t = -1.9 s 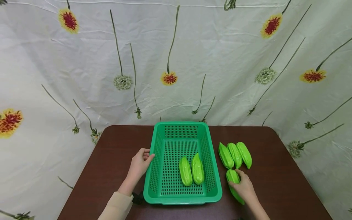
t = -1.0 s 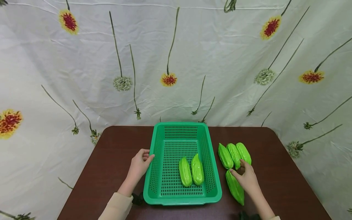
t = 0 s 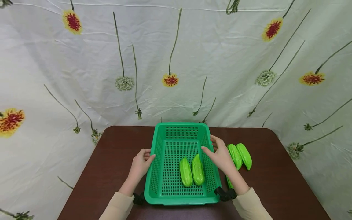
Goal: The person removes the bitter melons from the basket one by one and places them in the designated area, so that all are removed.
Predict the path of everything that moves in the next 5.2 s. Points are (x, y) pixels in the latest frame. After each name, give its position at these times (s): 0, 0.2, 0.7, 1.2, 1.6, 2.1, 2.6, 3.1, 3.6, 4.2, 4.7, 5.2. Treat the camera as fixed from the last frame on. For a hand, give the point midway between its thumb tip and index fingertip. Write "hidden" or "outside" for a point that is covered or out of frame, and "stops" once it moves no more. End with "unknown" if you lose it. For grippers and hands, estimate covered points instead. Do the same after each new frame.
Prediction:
green bitter melon: (186, 172) (186, 172) (186, 172) (186, 172) (186, 172) (186, 174) (186, 174) (185, 172) (184, 162) (195, 149) (215, 148) (235, 155)
right hand: (199, 141) (194, 140) (183, 143) (176, 149) (173, 155) (172, 162) (173, 165) (172, 163) (172, 152) (185, 138) (205, 136) (225, 144)

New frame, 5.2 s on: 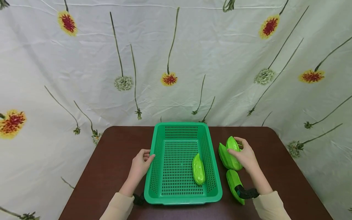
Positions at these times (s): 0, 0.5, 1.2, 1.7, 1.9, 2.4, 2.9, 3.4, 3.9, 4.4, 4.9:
green bitter melon: (234, 153) (248, 161) (250, 178) (248, 182) stops
right hand: (224, 143) (239, 151) (240, 167) (237, 171) (236, 172) (235, 171) (237, 163) (225, 146) (206, 139) (192, 143) (186, 145)

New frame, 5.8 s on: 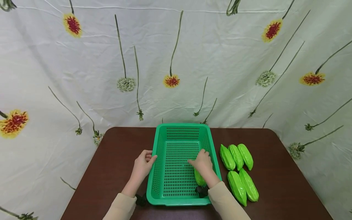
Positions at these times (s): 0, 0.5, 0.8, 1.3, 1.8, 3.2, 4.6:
green bitter melon: (200, 173) (199, 172) (198, 168) (197, 157) (206, 148) (258, 166) (259, 182)
right hand: (189, 156) (188, 163) (187, 159) (186, 148) (196, 139) (249, 157) (248, 171)

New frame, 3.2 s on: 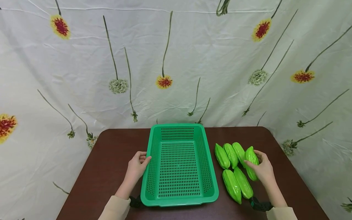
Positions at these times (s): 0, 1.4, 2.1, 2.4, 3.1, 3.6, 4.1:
green bitter melon: (252, 164) (253, 180) (253, 181) stops
right hand: (243, 155) (243, 170) (242, 170) (242, 169) (243, 167) (239, 160) (230, 153)

